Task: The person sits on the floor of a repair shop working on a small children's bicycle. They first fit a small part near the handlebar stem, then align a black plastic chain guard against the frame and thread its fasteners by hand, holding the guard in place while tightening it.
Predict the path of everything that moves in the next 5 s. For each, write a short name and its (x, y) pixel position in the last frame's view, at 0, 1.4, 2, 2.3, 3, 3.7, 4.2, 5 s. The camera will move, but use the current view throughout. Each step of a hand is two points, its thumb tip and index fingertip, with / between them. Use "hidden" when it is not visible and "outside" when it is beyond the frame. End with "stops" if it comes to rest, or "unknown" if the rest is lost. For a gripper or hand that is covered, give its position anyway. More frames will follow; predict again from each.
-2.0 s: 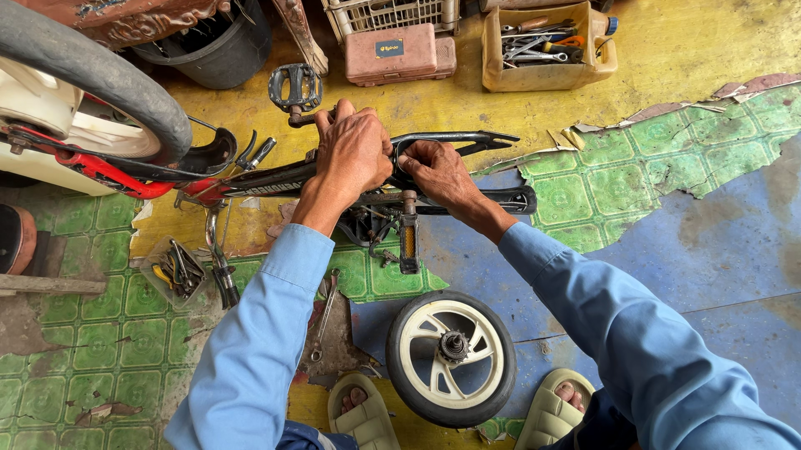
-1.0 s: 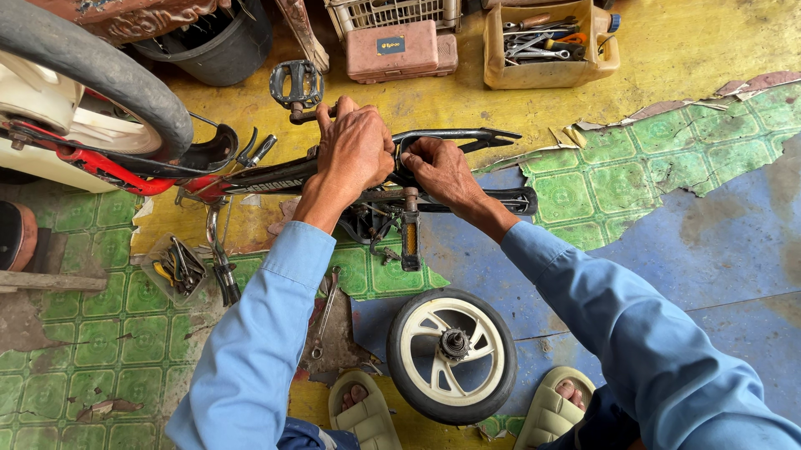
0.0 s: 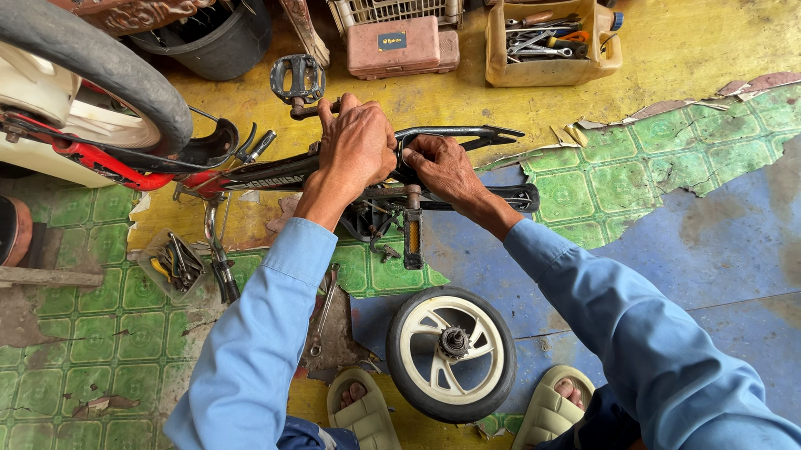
left hand: (383, 156)/(385, 152) (385, 152)/(386, 150) (381, 158)/(375, 162) (379, 156)/(383, 156) (381, 152)/(381, 155) (393, 162)/(387, 151) (397, 161)/(388, 150) (399, 169)/(393, 158)

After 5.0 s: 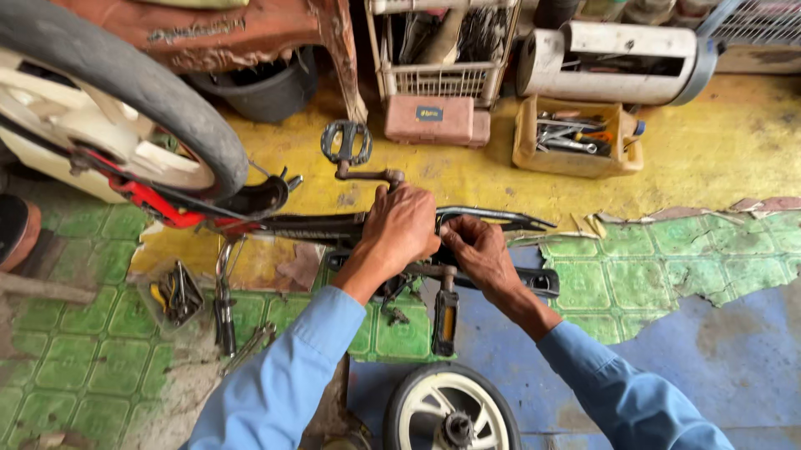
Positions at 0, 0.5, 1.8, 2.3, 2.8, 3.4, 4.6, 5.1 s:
left hand: (425, 235)/(420, 223) (422, 227)/(416, 218) (413, 223)/(409, 226) (411, 219)/(414, 209) (414, 219)/(414, 211) (416, 218)/(416, 212) (419, 219)/(419, 213) (404, 221)/(408, 208)
right hand: (442, 231)/(447, 242) (446, 228)/(445, 235) (437, 225)/(439, 235) (436, 215)/(433, 230) (437, 221)/(433, 230) (435, 222)/(436, 235) (436, 215)/(439, 233) (422, 213)/(426, 228)

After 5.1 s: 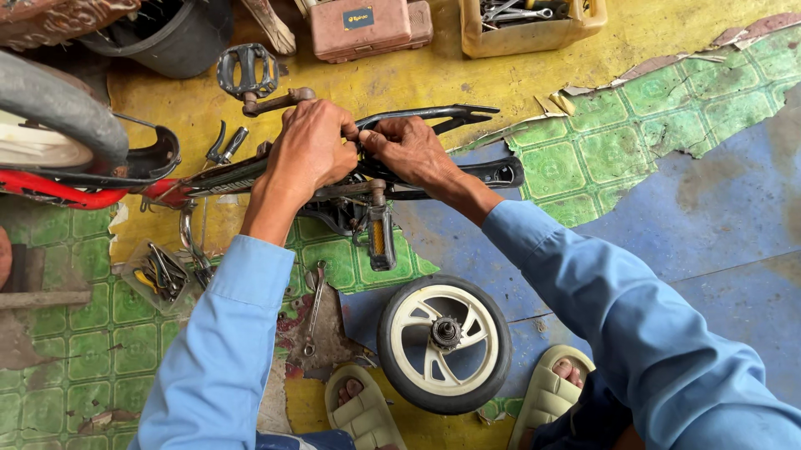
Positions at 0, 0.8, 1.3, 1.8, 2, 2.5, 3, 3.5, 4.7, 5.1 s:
black plastic guard: (471, 174) (469, 174) (477, 173) (474, 170) (472, 169) (476, 173) (474, 175) (470, 170) (450, 171) (455, 169)
left hand: (347, 150)/(348, 135) (350, 150)/(351, 141) (364, 137)/(356, 143) (359, 135)/(354, 141) (351, 150)/(354, 148) (353, 150)/(357, 143) (363, 134)/(348, 139) stops
right hand: (364, 137)/(377, 152) (374, 137)/(380, 156) (382, 138)/(383, 156) (382, 151)/(380, 155) (380, 148)/(381, 154) (381, 146)/(383, 151) (374, 147)/(382, 154) (367, 146)/(377, 154) (423, 210)/(431, 152) (420, 191)/(412, 159)

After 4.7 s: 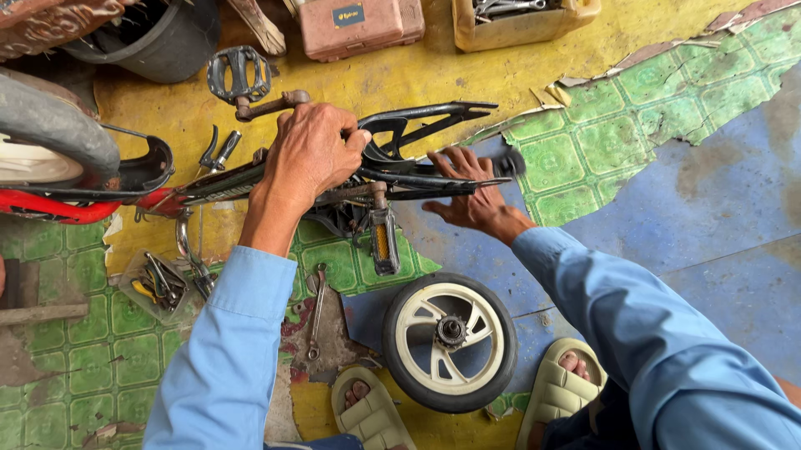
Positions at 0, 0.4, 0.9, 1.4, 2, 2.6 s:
right hand: (422, 209)/(428, 149) (418, 190)/(409, 157) (419, 191)/(410, 156) (407, 186)/(409, 157) (402, 187)/(408, 159) (426, 203)/(434, 129)

